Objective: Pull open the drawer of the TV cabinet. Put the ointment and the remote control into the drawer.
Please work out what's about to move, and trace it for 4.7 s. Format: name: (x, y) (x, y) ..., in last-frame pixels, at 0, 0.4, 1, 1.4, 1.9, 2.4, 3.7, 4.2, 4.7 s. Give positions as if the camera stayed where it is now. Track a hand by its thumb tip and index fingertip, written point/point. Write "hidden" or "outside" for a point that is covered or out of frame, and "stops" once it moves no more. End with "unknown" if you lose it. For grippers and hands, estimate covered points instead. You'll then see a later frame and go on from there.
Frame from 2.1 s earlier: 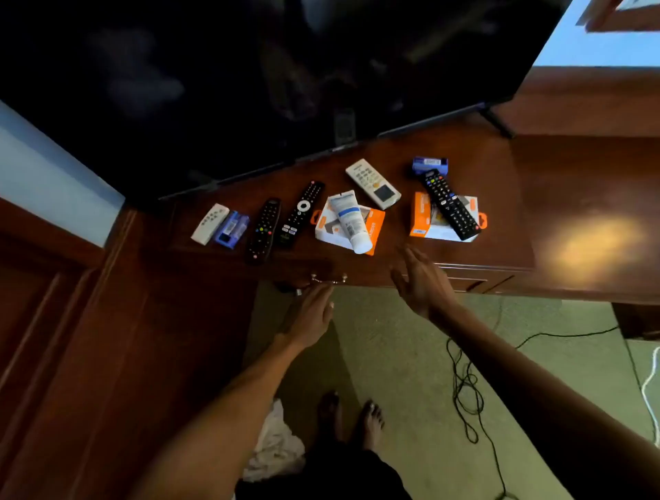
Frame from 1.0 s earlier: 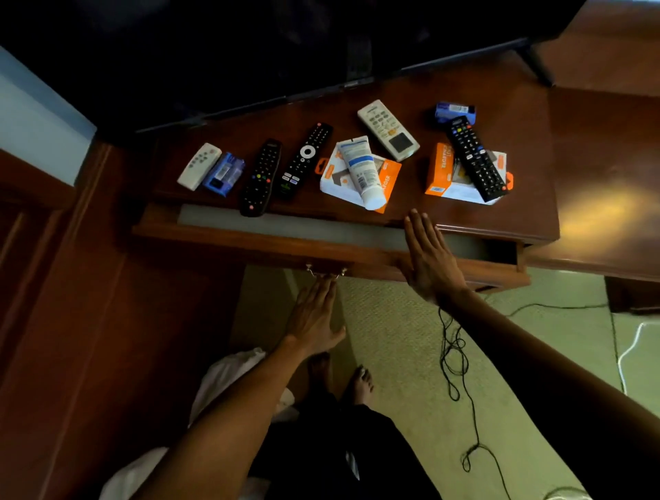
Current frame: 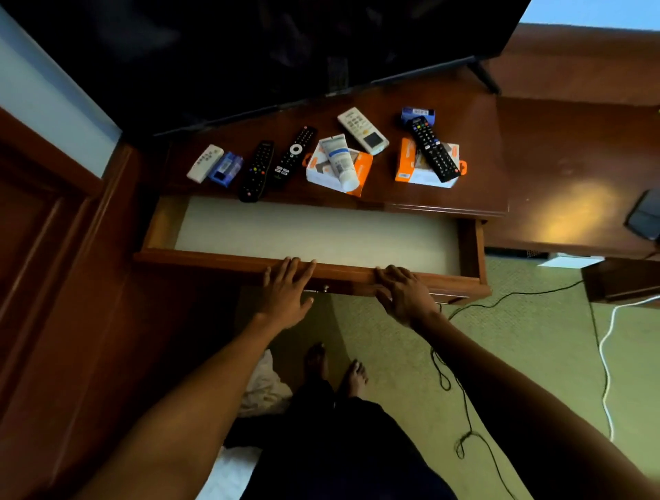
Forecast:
white ointment tube: (339, 162) (339, 162) (339, 162) (345, 164) (351, 142) (259, 187) (190, 232) (184, 242) (175, 240)
black remote with many buttons: (433, 148) (433, 148) (433, 148) (426, 135) (419, 134) (307, 168) (227, 246) (206, 249) (197, 246)
left hand: (315, 297)/(312, 257) (316, 309)/(311, 277) (330, 187)/(326, 186) (361, 150)/(333, 123) (356, 156)/(352, 113) (265, 208)/(249, 171) (196, 245)/(195, 223) (183, 241)/(185, 242) (170, 241)/(175, 246)
right hand: (376, 291)/(379, 270) (379, 297)/(382, 292) (389, 221)/(396, 221) (414, 145)/(430, 121) (418, 143)/(422, 112) (307, 183)/(300, 153) (227, 251)/(229, 229) (216, 259)/(209, 232) (201, 267)/(204, 236)

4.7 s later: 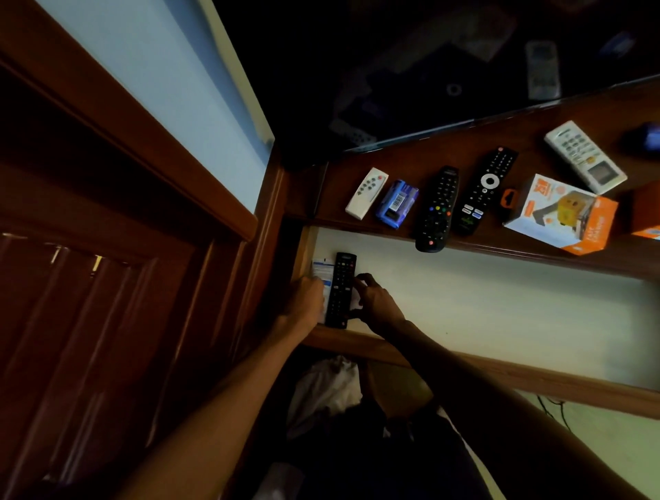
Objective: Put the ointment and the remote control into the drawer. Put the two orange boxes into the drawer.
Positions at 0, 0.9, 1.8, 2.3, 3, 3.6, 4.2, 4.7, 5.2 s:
rounded black remote with colored buttons: (438, 209) (438, 217) (412, 249) (374, 295) (368, 294) (361, 293) (364, 295) (370, 285) (370, 285)
black remote with white ring: (487, 190) (487, 190) (468, 226) (438, 296) (417, 300) (399, 298) (389, 298) (403, 285) (403, 285)
orange and white box: (648, 210) (648, 210) (648, 210) (648, 210) (648, 210) (648, 210) (648, 210) (648, 210) outside
left hand: (319, 289)/(320, 292) (471, 186)/(453, 163) (442, 228)/(419, 193) (395, 277)/(378, 249) (383, 275)/(373, 255) (369, 274)/(367, 253) (373, 284)/(372, 269) (563, 194)/(496, 201) (578, 227)/(536, 201)
right hand: (349, 319)/(347, 277) (529, 165)/(541, 147) (470, 198)/(474, 169) (421, 273)/(429, 236) (404, 285)/(410, 256) (398, 287)/(416, 260) (396, 307)/(406, 289) (637, 255)/(640, 236) outside

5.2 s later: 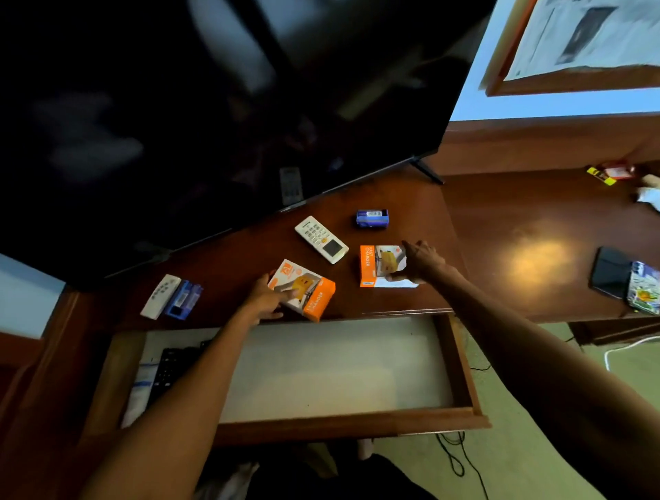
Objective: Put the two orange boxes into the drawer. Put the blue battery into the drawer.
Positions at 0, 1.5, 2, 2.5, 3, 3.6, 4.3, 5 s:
orange and white box: (302, 289) (279, 301) (221, 386) (234, 363) (237, 369) (222, 390) stops
orange and white box: (389, 266) (353, 288) (286, 367) (288, 361) (272, 363) (258, 387) stops
blue battery pack: (184, 300) (184, 300) (184, 300) (184, 300) (184, 300) (184, 300) (184, 301) (251, 277)
left hand: (298, 293)/(280, 278) (287, 303)/(258, 289) (210, 400)/(202, 365) (232, 368)/(224, 351) (238, 372)/(224, 335) (224, 393)/(226, 355) (173, 321)/(168, 302) (256, 279)/(247, 264)
right hand: (386, 282)/(402, 245) (340, 304)/(369, 262) (274, 400)/(299, 338) (267, 375)/(303, 338) (259, 372)/(291, 338) (254, 397)/(274, 357) (230, 368)/(240, 348) (346, 240)/(350, 229)

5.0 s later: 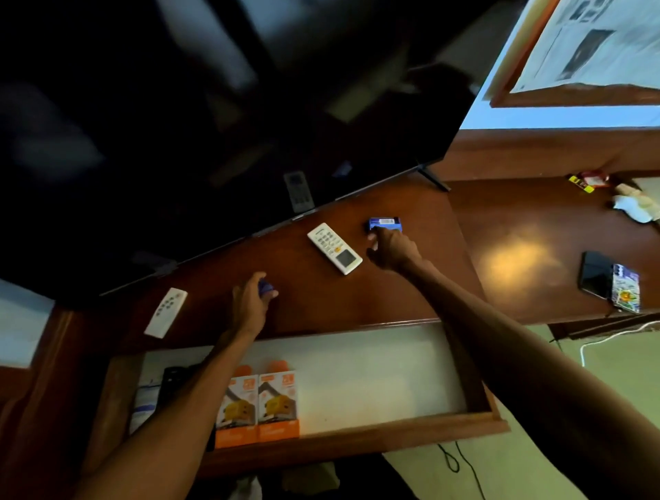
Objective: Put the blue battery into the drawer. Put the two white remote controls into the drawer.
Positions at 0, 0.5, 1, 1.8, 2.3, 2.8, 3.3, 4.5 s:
blue battery pack: (265, 289) (321, 260) (310, 296) (323, 380) (321, 393) (314, 412) stops
blue battery pack: (385, 225) (379, 228) (367, 261) (357, 368) (349, 388) (336, 408) stops
small white remote: (165, 312) (165, 312) (165, 312) (165, 312) (165, 312) (165, 312) (165, 312) (261, 271)
left hand: (276, 292)/(264, 275) (327, 240)/(325, 235) (322, 291)/(310, 269) (337, 373)/(326, 366) (332, 386)/(319, 373) (314, 409)/(312, 393) (314, 391)/(310, 373) (256, 284)/(259, 257)
right hand: (370, 250)/(372, 239) (387, 237)/(384, 214) (374, 276)/(373, 249) (355, 380)/(364, 359) (353, 405)/(350, 361) (347, 414)/(337, 391) (330, 399)/(332, 368) (319, 261)/(335, 232)

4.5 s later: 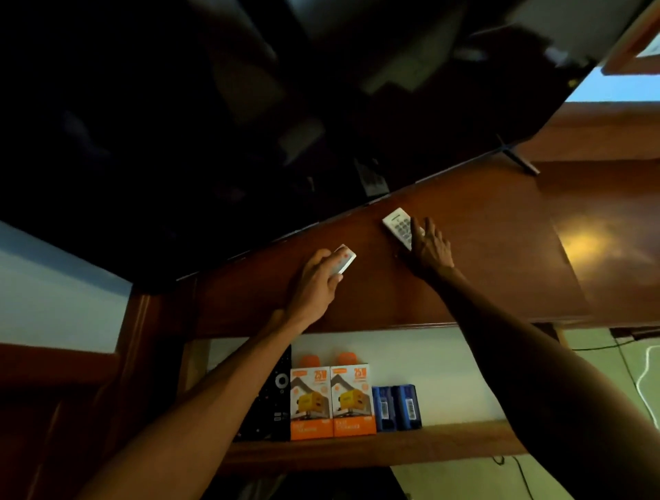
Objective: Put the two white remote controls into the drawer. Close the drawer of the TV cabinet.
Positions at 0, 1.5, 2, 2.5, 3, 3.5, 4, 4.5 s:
wooden drawer: (376, 394) (376, 394) (376, 394) (376, 394) (376, 394) (379, 365) (378, 344) (386, 344)
small white remote: (341, 261) (435, 377) (430, 400) (429, 403) (429, 403) (429, 403) hidden hidden
white remote with display: (404, 230) (481, 374) (461, 388) (457, 398) (458, 405) (458, 405) hidden hidden
left hand: (338, 275)/(342, 245) (447, 386)/(434, 358) (429, 396)/(424, 368) (407, 429)/(398, 407) (379, 488)/(374, 420) (366, 405)/(357, 335) (356, 345)/(355, 300) (369, 339)/(369, 310)
right hand: (398, 251)/(416, 219) (484, 399)/(483, 361) (466, 411)/(461, 369) (464, 420)/(462, 390) (467, 472)/(455, 398) (454, 400)/(465, 321) (444, 338)/(448, 289) (441, 346)/(434, 315)

